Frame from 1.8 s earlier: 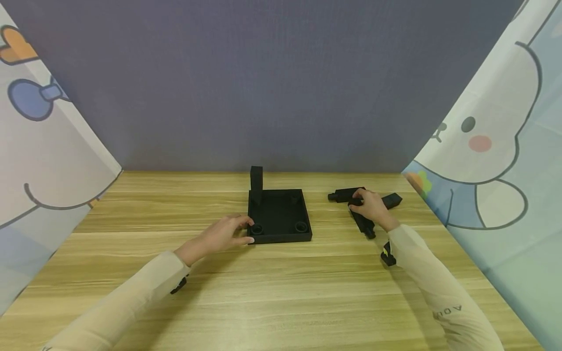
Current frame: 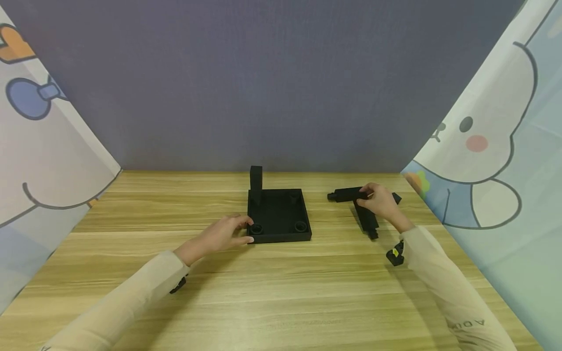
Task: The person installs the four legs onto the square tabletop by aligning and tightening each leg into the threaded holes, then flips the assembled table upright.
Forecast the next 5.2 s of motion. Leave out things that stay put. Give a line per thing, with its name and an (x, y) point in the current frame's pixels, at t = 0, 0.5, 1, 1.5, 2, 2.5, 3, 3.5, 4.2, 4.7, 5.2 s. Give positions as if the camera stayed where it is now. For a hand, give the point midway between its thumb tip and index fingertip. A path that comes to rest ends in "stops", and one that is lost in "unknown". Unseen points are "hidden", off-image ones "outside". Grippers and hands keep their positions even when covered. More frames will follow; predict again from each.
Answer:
black table leg: (366, 219) (366, 214) (360, 203) (353, 196) (344, 192) (332, 187) (318, 179) (306, 175) (299, 180) stops
right hand: (362, 197) (363, 193) (360, 187) (355, 182) (347, 180) (336, 173) (322, 166) (310, 162) (301, 167) stops

